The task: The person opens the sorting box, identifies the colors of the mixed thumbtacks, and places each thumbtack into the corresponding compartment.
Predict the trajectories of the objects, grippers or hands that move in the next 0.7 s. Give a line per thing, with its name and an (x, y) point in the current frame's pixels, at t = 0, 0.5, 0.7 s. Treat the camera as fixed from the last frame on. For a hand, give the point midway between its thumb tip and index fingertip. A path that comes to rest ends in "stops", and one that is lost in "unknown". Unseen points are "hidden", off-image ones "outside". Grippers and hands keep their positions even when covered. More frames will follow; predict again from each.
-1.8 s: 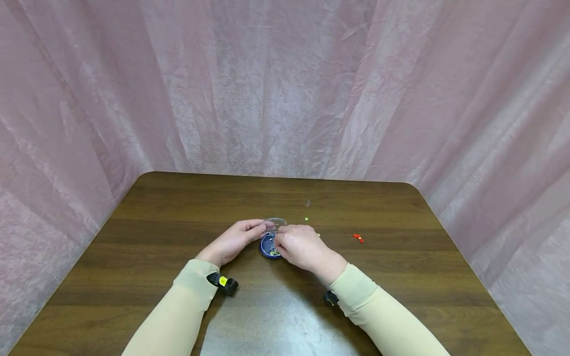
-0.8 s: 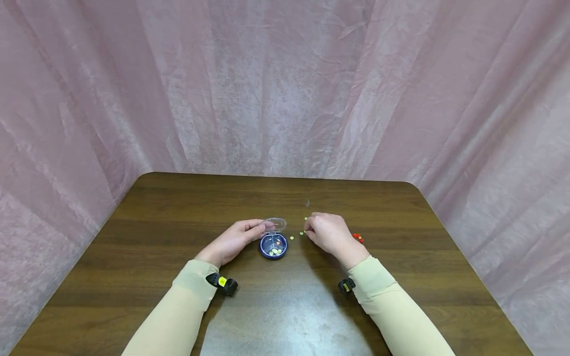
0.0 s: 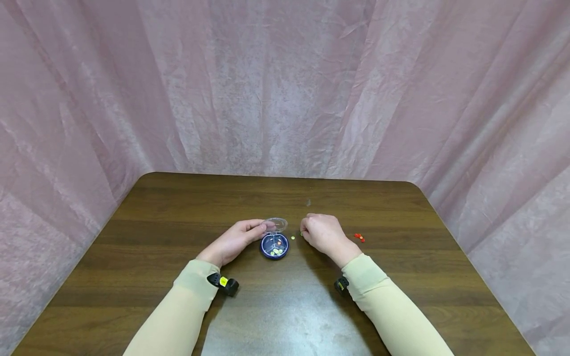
green thumbtack: (302, 233) (295, 229) (289, 228)
right hand: (304, 233) (294, 228) (289, 228)

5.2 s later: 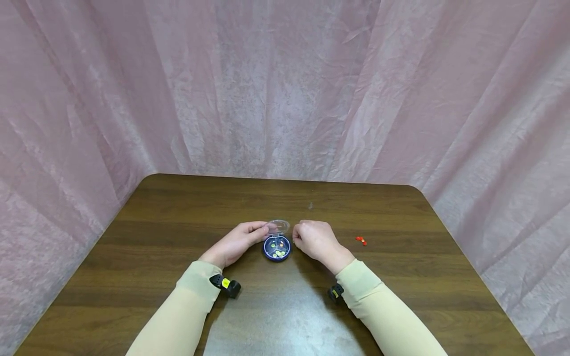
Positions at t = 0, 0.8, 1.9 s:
right hand: (295, 239) (288, 226) (291, 227)

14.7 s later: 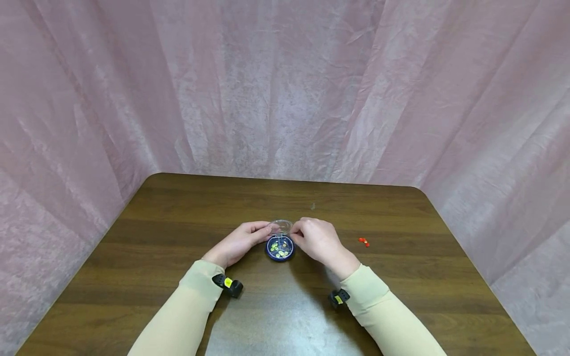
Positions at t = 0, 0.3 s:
right hand: (291, 235) (312, 230)

